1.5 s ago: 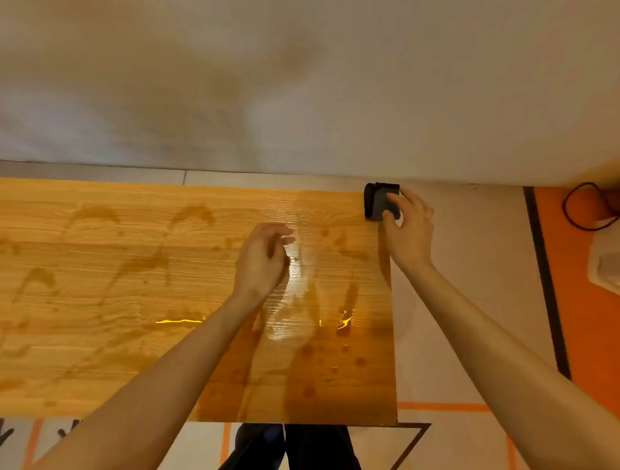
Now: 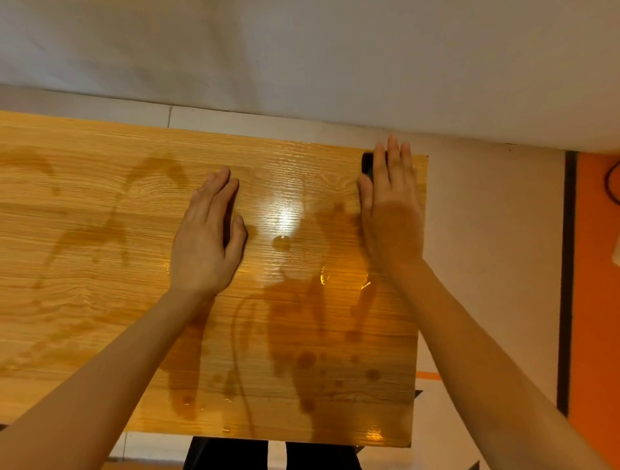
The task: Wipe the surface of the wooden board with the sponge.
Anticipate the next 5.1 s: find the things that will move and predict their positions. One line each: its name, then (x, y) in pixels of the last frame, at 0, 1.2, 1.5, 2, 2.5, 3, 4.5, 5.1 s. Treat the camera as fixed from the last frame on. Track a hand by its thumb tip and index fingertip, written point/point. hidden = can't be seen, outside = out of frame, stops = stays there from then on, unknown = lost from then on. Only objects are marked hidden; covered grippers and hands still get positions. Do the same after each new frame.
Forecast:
dark gray sponge: (380, 174) (303, 238) (291, 149) (265, 156) (248, 178) (310, 232) (389, 293) (384, 316)
left hand: (238, 213)/(230, 179) (235, 214)/(228, 180) (205, 229)/(195, 192) (196, 233)/(184, 194) (198, 230)/(184, 189) (194, 230)/(184, 189) (194, 230)/(182, 192) (191, 238)/(177, 195)
right hand: (368, 175)/(386, 147) (291, 240)/(310, 210) (281, 146)/(299, 117) (253, 155)/(269, 125) (240, 180)/(250, 146) (301, 233)/(328, 208) (390, 293)/(418, 270) (376, 317)/(408, 296)

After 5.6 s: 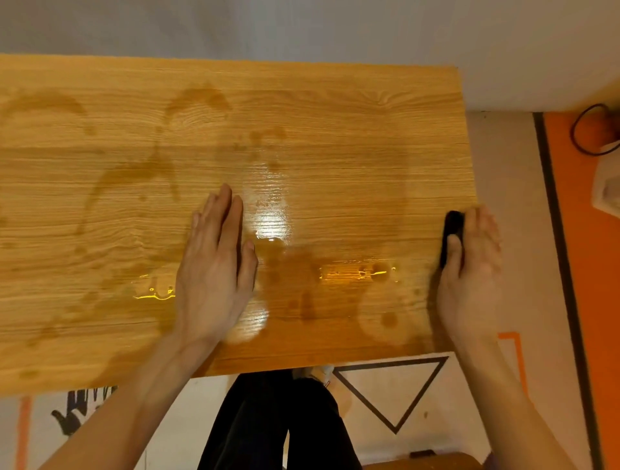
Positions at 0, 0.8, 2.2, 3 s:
dark gray sponge: (458, 237) (294, 214) (406, 218) (473, 280)
right hand: (457, 237)/(475, 208) (286, 220)/(293, 187) (405, 221)/(409, 189) (468, 284)/(480, 258)

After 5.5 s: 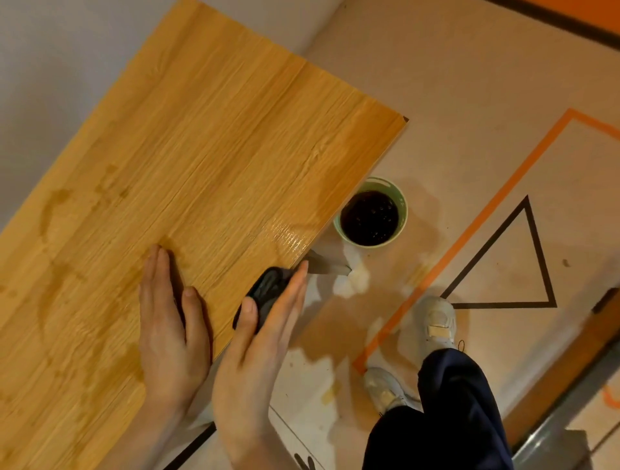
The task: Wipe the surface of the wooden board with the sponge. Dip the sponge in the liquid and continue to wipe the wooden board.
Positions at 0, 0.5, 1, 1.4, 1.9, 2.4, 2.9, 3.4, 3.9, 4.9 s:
dark gray sponge: hidden (335, 221) (431, 90) (401, 79) (395, 68) (344, 75) (321, 78) (263, 27) (228, 15) outside
left hand: (185, 286)/(158, 250) (185, 283)/(159, 247) (246, 175)/(213, 140) (271, 106)/(240, 86) (270, 113)/(241, 90) (271, 113)/(241, 90) (272, 116)/(246, 89) (256, 89)/(228, 62) (184, 58)/(165, 37) (187, 61)/(168, 40)

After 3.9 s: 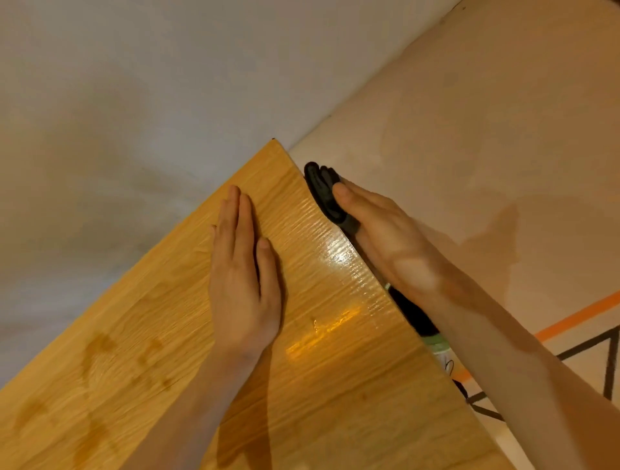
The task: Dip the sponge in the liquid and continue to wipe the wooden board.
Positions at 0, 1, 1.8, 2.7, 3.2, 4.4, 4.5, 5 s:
dark gray sponge: (327, 194) (289, 153) hidden (235, 220) (218, 296) (377, 413) (386, 426) (417, 464)
left hand: (260, 240)/(240, 198) (262, 239)/(243, 198) (120, 342)/(98, 311) (127, 337)/(107, 310) (128, 337)/(103, 311) outside outside outside
right hand: (332, 195)/(315, 183) (279, 155)/(287, 117) (132, 237)/(148, 237) (231, 228)/(222, 195) (222, 310)/(212, 271) (382, 430)/(376, 386) (386, 442)/(385, 402) outside/(420, 447)

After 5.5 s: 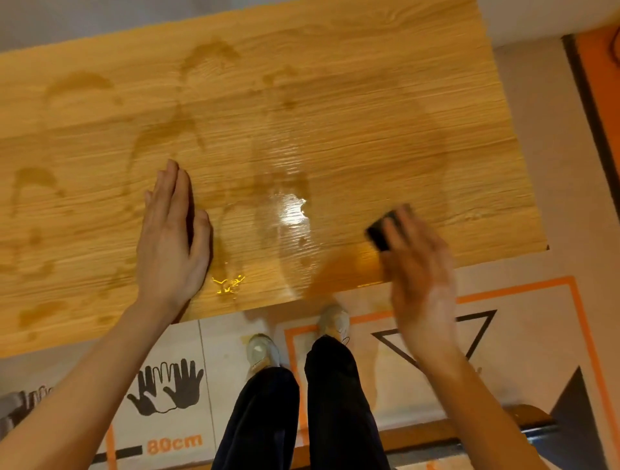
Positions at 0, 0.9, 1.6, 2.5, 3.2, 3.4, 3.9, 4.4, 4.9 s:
dark gray sponge: (390, 234) (266, 279) (240, 197) (178, 261) (175, 216) (202, 206) (170, 189) (148, 162) (199, 120)
left hand: (197, 206)/(177, 167) (86, 256)/(68, 217) (87, 257)/(64, 219) (83, 253)/(63, 215) (87, 254)/(67, 216) (89, 256)/(69, 215) (94, 203)/(76, 163) (100, 158)/(82, 123) (98, 159)/(81, 120)
right hand: (396, 261)/(393, 222) (263, 301)/(259, 267) (238, 203)/(235, 176) (176, 271)/(170, 243) (170, 222)/(181, 193) (204, 219)/(206, 188) (177, 201)/(172, 175) (158, 183)/(144, 140) (204, 141)/(198, 99)

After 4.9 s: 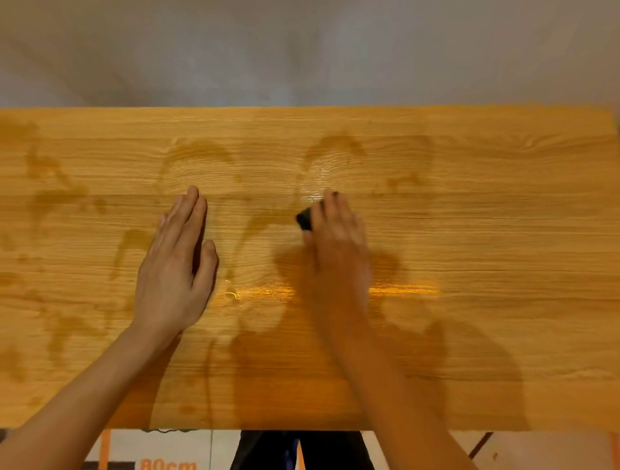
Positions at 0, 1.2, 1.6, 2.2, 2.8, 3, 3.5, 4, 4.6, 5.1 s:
dark gray sponge: (317, 216) (394, 219) (372, 200) (328, 213) (289, 157) (273, 118) (299, 103) (334, 102) (308, 103) (182, 108)
left hand: (209, 238)/(199, 195) (216, 150)/(212, 113) (218, 152)/(214, 115) (218, 151)/(212, 112) (219, 150)/(212, 110) (219, 150)/(212, 111) (217, 148)/(213, 113) (216, 145)/(214, 113) (118, 171)/(117, 135) (96, 196)/(91, 160)
right hand: (316, 237)/(322, 196) (391, 232)/(386, 201) (372, 212)/(372, 182) (325, 234)/(323, 199) (286, 174)/(286, 143) (274, 118)/(275, 97) (296, 81)/(307, 103) (335, 74)/(344, 98) (304, 74)/(319, 99) (169, 92)/(179, 108)

